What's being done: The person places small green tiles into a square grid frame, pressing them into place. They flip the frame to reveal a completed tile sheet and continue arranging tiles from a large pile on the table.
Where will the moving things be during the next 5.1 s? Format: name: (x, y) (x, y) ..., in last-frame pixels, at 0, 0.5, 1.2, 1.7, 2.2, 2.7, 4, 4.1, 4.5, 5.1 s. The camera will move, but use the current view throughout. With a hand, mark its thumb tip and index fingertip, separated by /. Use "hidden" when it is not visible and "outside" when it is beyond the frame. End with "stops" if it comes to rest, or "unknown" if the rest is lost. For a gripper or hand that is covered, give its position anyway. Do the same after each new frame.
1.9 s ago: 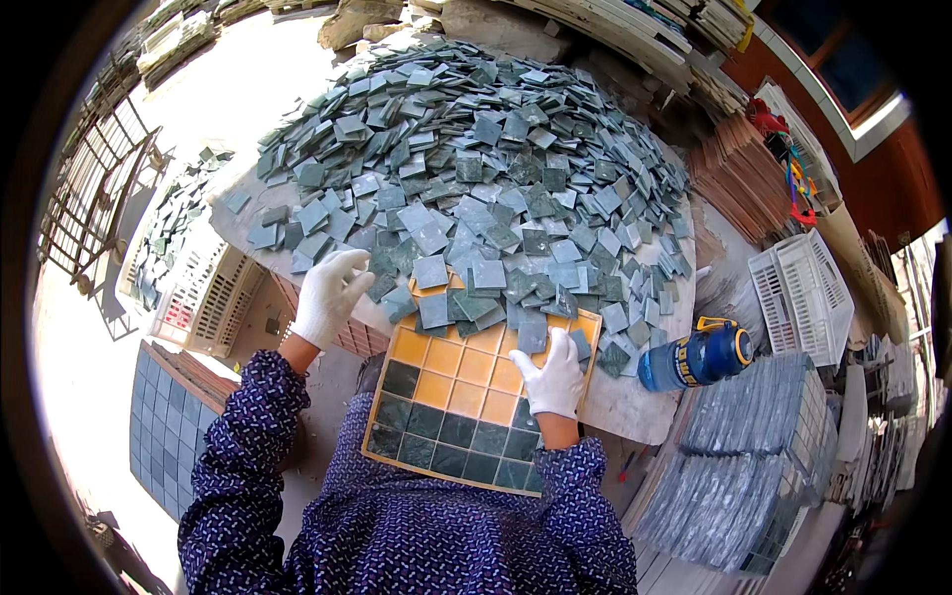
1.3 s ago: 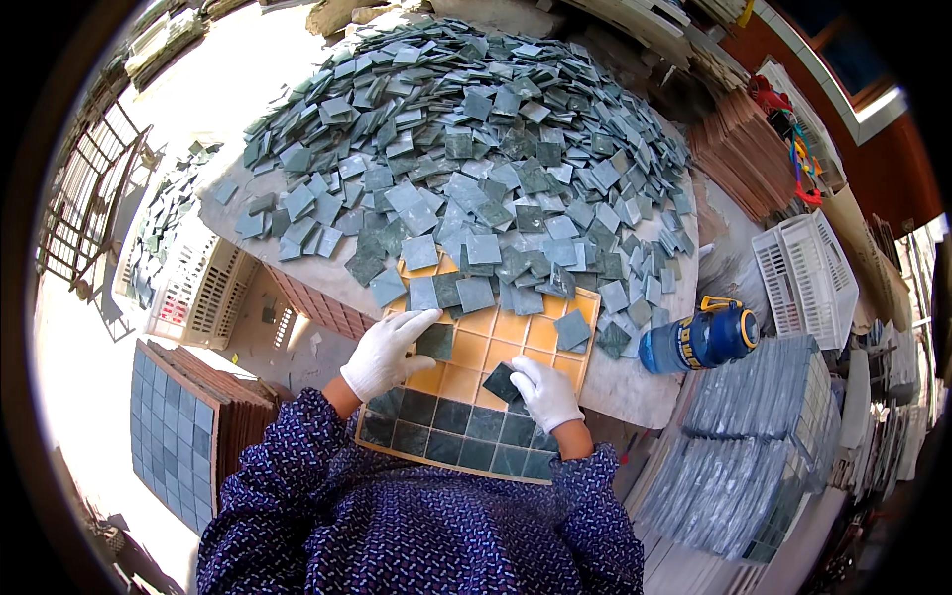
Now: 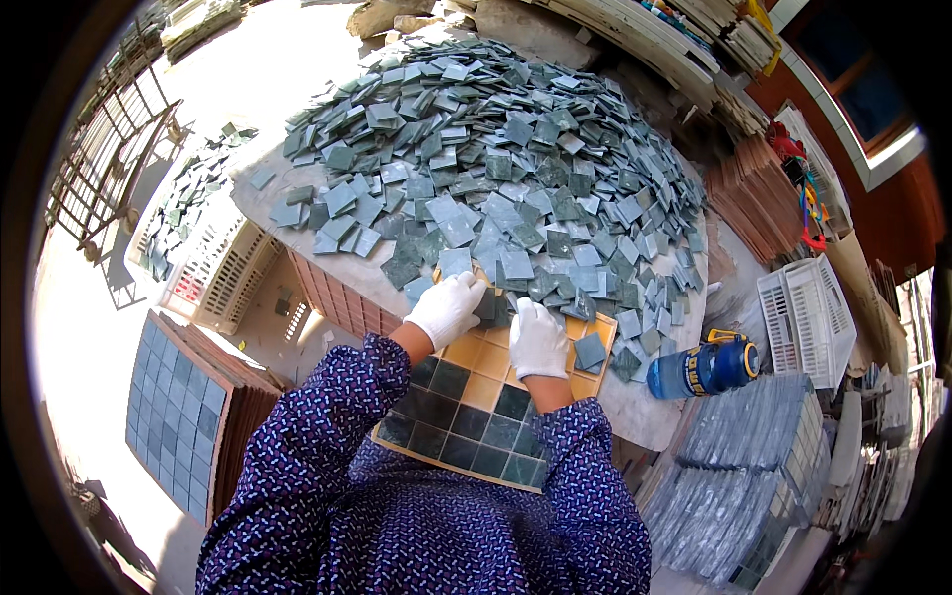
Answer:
small green square tile: (483, 308) (404, 352) (434, 335) stops
small green square tile: (513, 305) (480, 391) (498, 399) stops
small green square tile: hidden (492, 313) (466, 304) (473, 353) (472, 346) (463, 345) hidden hidden (449, 344) (449, 344)
small green square tile: hidden hidden hidden (465, 310) (465, 309) (462, 307) (491, 361) (493, 360) (478, 354) (478, 354)
small green square tile: (589, 351) (589, 351) (589, 351) (589, 351) (589, 351) (589, 351) (589, 349) (588, 350) (528, 372) (520, 371)
left hand: (473, 321)/(480, 288) (402, 372)/(404, 332) (424, 352)/(437, 321) (422, 351)/(434, 324) (454, 329)/(455, 296) (441, 323)/(446, 295) (490, 377)/(500, 345) (490, 378)/(501, 346) (479, 411)/(492, 375) (513, 385)/(525, 352)
right hand: (509, 321)/(523, 308) (487, 398)/(489, 380) (464, 325)/(475, 285) (468, 372)/(481, 345) (481, 340)/(481, 326) (462, 359)/(472, 334) (578, 359)/(605, 337) (575, 359)/(603, 336) (542, 363)/(543, 350) (577, 373)/(590, 344)

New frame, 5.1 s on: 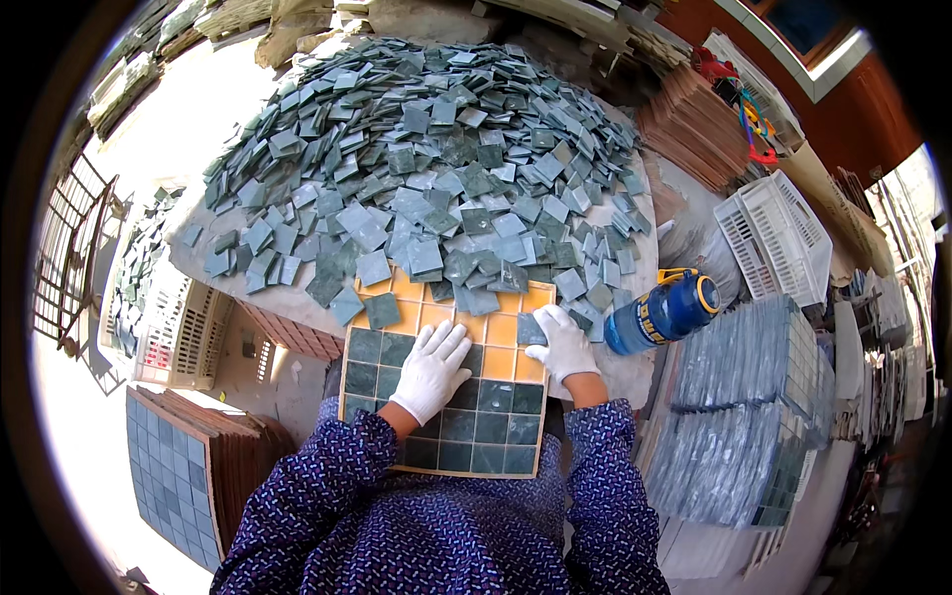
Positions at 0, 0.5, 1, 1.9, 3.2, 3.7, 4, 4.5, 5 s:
small green square tile: (531, 329) (505, 358) (493, 364) stops
small green square tile: (382, 311) (382, 311) (396, 308) (356, 304) (532, 334) stops
small green square tile: hidden hidden hidden (381, 270) (528, 369) (528, 369) (528, 369) (528, 369) hidden
small green square tile: hidden hidden hidden hidden hidden hidden (520, 276) (510, 276) (427, 325)
left hand: (464, 375)/(466, 340) (431, 416)/(432, 376) (400, 328)/(389, 295) (367, 325)/(352, 284) (525, 353)/(528, 320) (534, 394)/(539, 354) (483, 328)/(484, 300) (468, 312)/(472, 278) (362, 339)/(355, 297)
right hand: (528, 348)/(534, 315) (509, 352)/(506, 336) (509, 374)/(512, 349) (394, 282)/(387, 252) (550, 369)/(557, 346) (525, 309)/(530, 285) (510, 298)/(514, 267) (506, 295)/(514, 260) (434, 343)/(441, 301)

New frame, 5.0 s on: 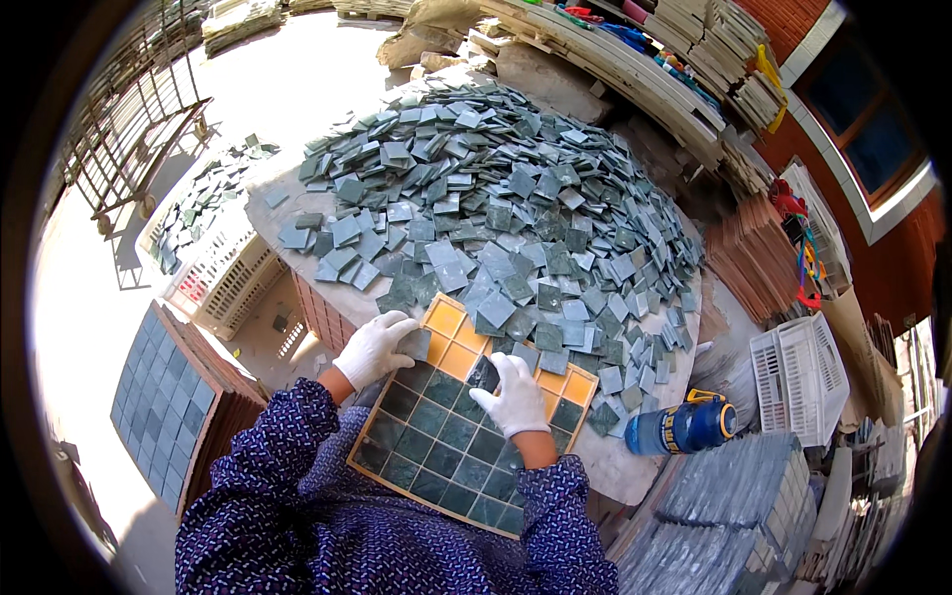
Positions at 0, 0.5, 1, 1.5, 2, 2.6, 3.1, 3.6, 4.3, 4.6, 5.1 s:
small green square tile: (415, 344) (426, 344) (429, 351) (434, 350) hidden hidden (431, 344) stops
small green square tile: (483, 375) (460, 360) (445, 387) (460, 362) stops
small green square tile: hidden hidden hidden hidden hidden (491, 336) (475, 375) (473, 400) (487, 371) hidden hidden
small green square tile: hidden hidden hidden hidden (517, 369) (537, 373) (510, 389) stops
small green square tile: hidden hidden hidden hidden hidden hidden hidden hidden (553, 359) (555, 394) (544, 403)
left hand: (413, 364)/(421, 324) (424, 357)/(430, 331) (425, 379)/(427, 342) (426, 366)/(441, 336) (437, 357)/(448, 333) (487, 357)/(505, 317) (471, 386)/(486, 357) (464, 419)/(473, 397) (495, 427)/(510, 387) stops
right hand: (477, 391)/(497, 357) (467, 378)/(479, 348) (448, 412)/(452, 372) (461, 380)/(479, 354) (497, 375)/(518, 349) (531, 380)/(542, 365) (512, 393)/(516, 376) (508, 411)/(517, 390) (544, 362)/(568, 347) (555, 387)/(562, 378) (547, 396)/(553, 378)

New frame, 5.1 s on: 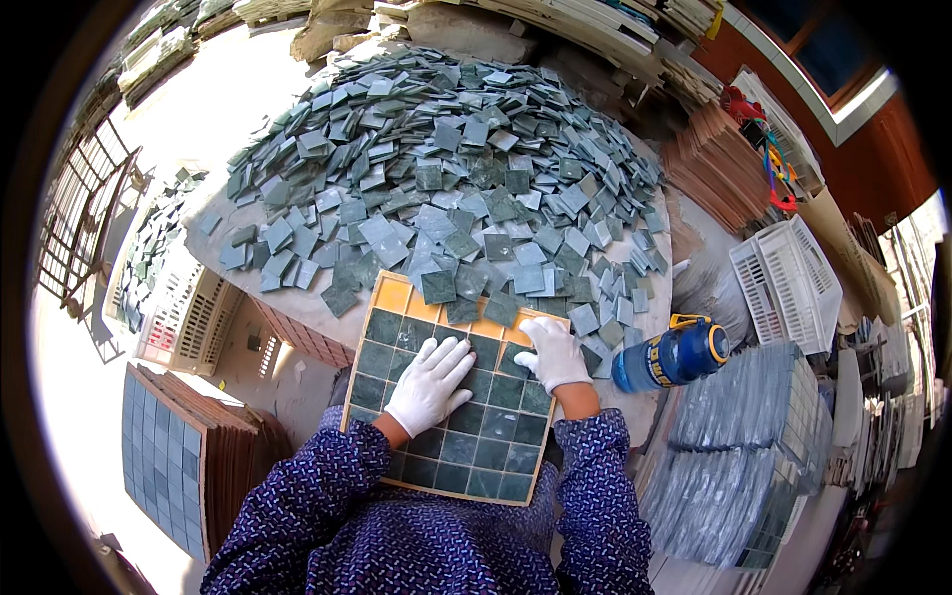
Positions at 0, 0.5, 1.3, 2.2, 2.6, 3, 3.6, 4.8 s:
small green square tile: (501, 309) (500, 306) (567, 331) (541, 331) hidden hidden hidden hidden
small green square tile: (461, 311) (464, 307) (518, 326) stops
small green square tile: hidden hidden hidden hidden (506, 294) (502, 306) (488, 320) hidden
small green square tile: hidden hidden (419, 289) (419, 289) (419, 289) (427, 291) (459, 308) hidden
left hand: (466, 394)/(471, 355) (466, 330)/(460, 299) (512, 342)/(515, 312) (497, 375)/(500, 341) (496, 363)/(499, 337) (423, 310)/(426, 273) (460, 316)/(461, 307) (394, 299)/(393, 276)
right hand: (518, 350)/(520, 330) (500, 330)/(513, 299) (547, 345)/(555, 318) (539, 344)/(571, 310) (507, 311)/(517, 276) (504, 328)/(515, 292) (493, 319)/(506, 292) (451, 306)/(461, 278)

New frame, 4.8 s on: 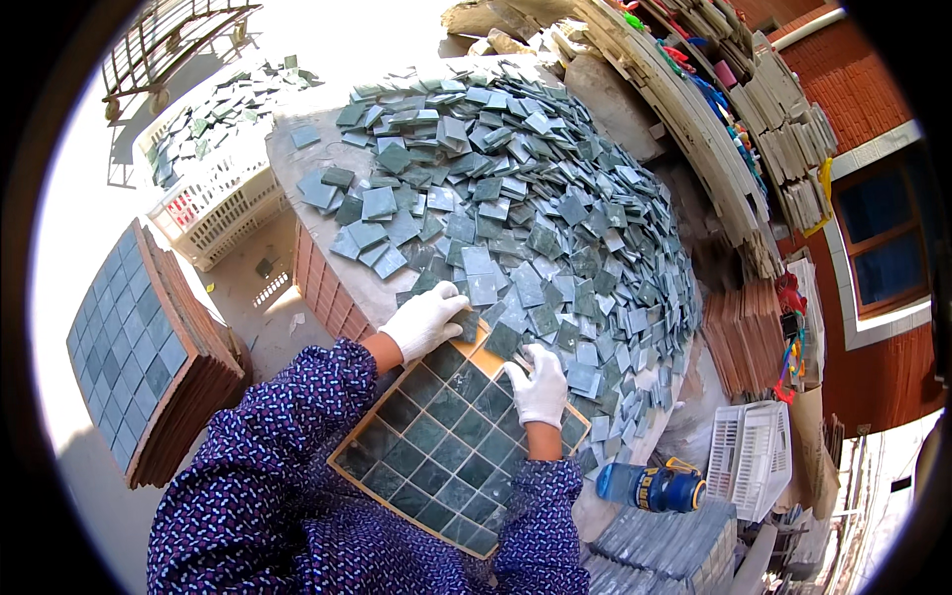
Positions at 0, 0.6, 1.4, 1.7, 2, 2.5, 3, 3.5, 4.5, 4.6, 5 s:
orange square grid frame: (452, 431) (452, 431) (452, 431) (452, 431) (452, 431) (467, 440) (467, 446) (465, 440) (470, 447) (471, 447) (457, 434)
small green square tile: (503, 341) (486, 353) stops
left hand: (456, 330)/(466, 309) (448, 342)/(469, 318) (464, 369)/(478, 325) (452, 370)/(468, 330) (431, 396)/(447, 352) (398, 370)/(402, 331) (402, 372)/(407, 334) (392, 396)/(398, 353) (381, 453)/(389, 412) (382, 446)/(391, 406) (339, 422)/(338, 385)
right hand: (503, 364)/(524, 344) (482, 369)/(498, 344) (509, 419)/(546, 400) (444, 377)/(499, 356) (510, 411)/(560, 399) (400, 345)/(423, 311) (482, 457)/(530, 437) (487, 452)/(531, 433) (438, 517)/(462, 494) (445, 512)/(468, 492) (451, 459)/(462, 444)

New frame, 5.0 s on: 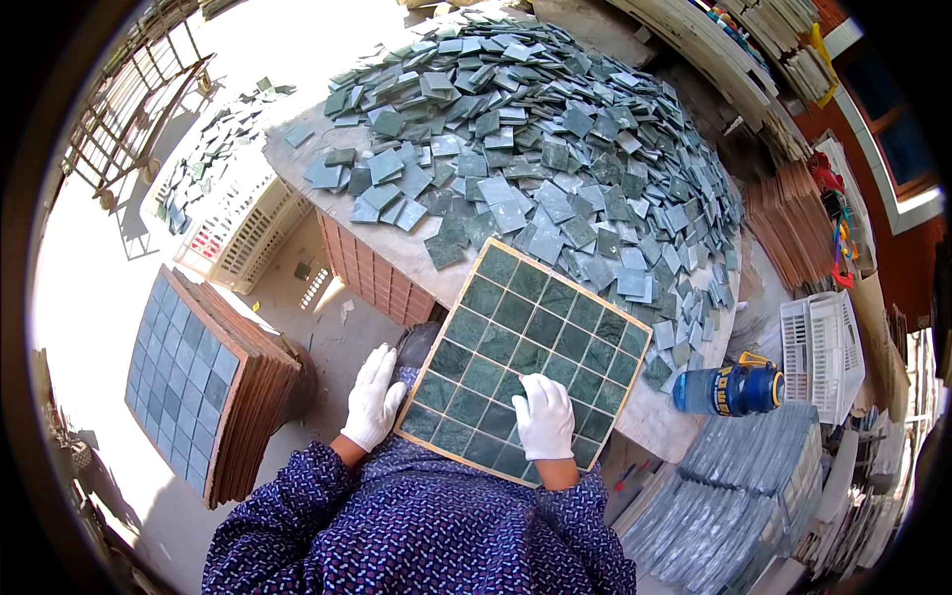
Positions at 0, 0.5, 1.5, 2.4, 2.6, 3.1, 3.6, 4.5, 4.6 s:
small green square tile: hidden (522, 391) (516, 392) (509, 390) (511, 388) (498, 419) (210, 191) hidden hidden
left hand: (400, 386)/(391, 351) (405, 387)/(395, 355) (495, 437)/(512, 388) (451, 448)/(461, 404) (450, 445)/(463, 404) (474, 440)/(487, 406) (205, 218)/(216, 207) (340, 375)/(347, 365) (345, 378)/(352, 368)
right hand: (518, 398)/(525, 379) (532, 392)/(539, 380) (588, 411)/(598, 395) (527, 387)/(522, 375) (522, 390)/(528, 375) (498, 440)/(502, 426) (541, 423)/(542, 406) (572, 254)/(594, 225) (574, 255)/(598, 226)

